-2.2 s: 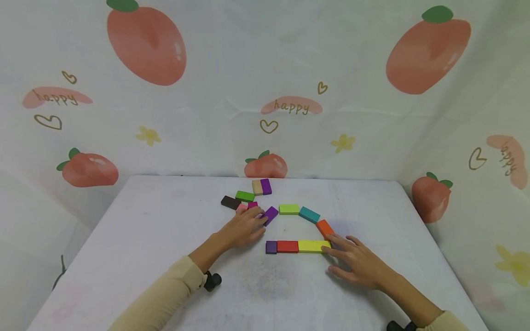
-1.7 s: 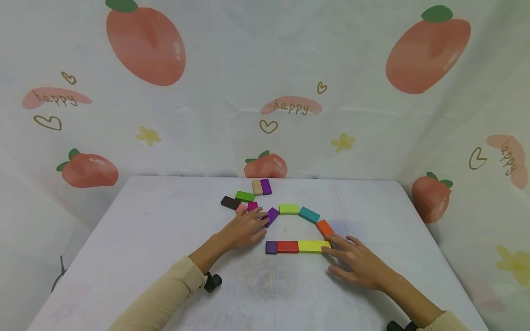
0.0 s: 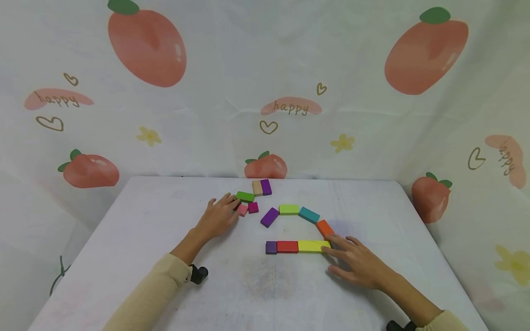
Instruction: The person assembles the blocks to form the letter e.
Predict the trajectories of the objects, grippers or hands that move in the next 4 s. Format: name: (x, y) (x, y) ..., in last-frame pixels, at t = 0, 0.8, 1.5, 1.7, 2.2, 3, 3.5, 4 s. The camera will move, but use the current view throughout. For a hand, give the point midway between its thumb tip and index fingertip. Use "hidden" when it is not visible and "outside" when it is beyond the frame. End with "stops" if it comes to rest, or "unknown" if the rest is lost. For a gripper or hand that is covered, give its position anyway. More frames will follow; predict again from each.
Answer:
dark brown block: (233, 203) (224, 212) (234, 228) (237, 230) (243, 234) (253, 235) (258, 237) (260, 237)
left hand: (236, 207) (219, 220) (228, 237) (231, 239) (238, 242) (249, 243) (253, 243) (255, 243)

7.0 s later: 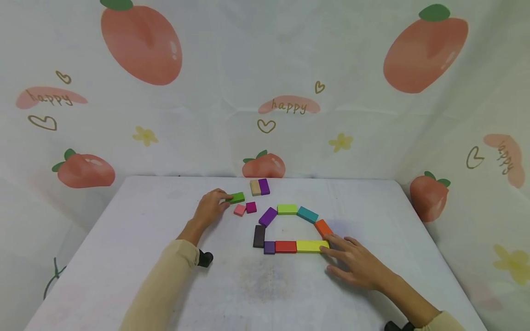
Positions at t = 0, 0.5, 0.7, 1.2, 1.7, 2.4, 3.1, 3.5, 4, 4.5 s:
green block: (235, 198) (228, 199) (230, 207) (241, 238) (247, 256) (256, 265) (260, 264) stops
left hand: (227, 202) (219, 201) (220, 207) (232, 235) (238, 253) (247, 265) (251, 264) (254, 261) (255, 263) (258, 269)

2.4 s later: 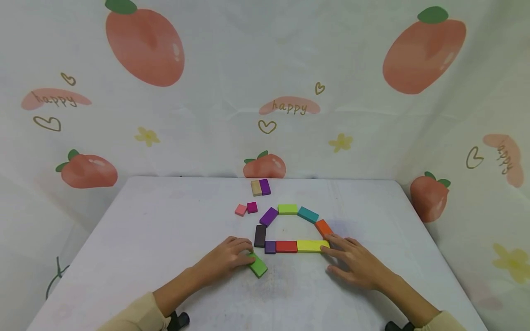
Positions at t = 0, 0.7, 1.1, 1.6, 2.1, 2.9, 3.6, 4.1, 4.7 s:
left hand: (248, 264) (252, 263) (255, 261) (255, 262) (259, 269) (259, 268) (251, 195) (254, 196) (250, 198)

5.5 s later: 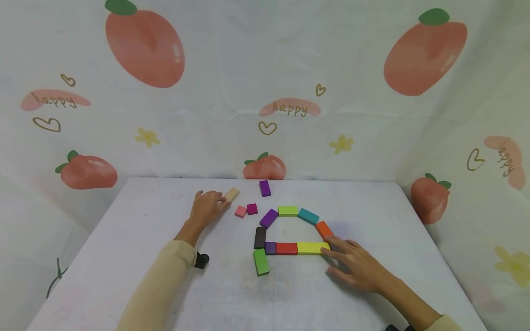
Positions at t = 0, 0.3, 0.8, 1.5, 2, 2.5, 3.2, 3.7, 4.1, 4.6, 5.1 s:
plain wooden block: (231, 195) (230, 196) (230, 195) (257, 227) (275, 267) (278, 283) (278, 285) stops
left hand: (224, 202) (222, 203) (221, 199) (247, 230) (266, 266) (270, 283) (267, 286) stops

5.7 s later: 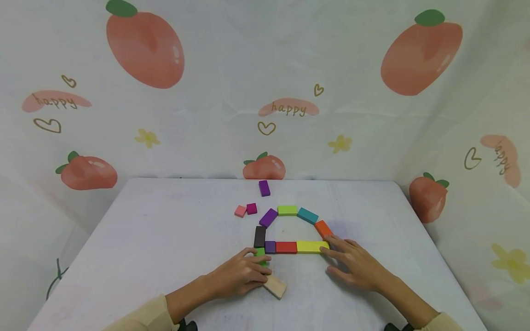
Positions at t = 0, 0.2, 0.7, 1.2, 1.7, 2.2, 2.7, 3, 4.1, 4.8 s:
purple rectangular block: (265, 188) (265, 188) (265, 188) (265, 188) (265, 188) (265, 188) (265, 195) (265, 196) (272, 198) (295, 235)
left hand: (264, 287) (264, 286) (267, 258) (259, 203) (263, 196) (265, 198) (262, 204) (262, 204) (265, 195) (290, 232)

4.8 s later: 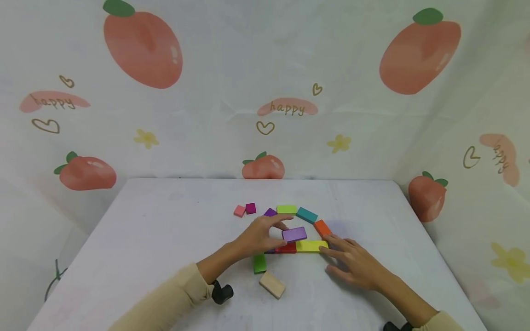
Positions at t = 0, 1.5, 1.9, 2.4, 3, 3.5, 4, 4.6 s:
purple rectangular block: (294, 234) (300, 292) stops
left hand: (289, 232) (297, 291) (296, 291) (296, 292) (295, 293) (273, 242) (234, 202) (234, 206)

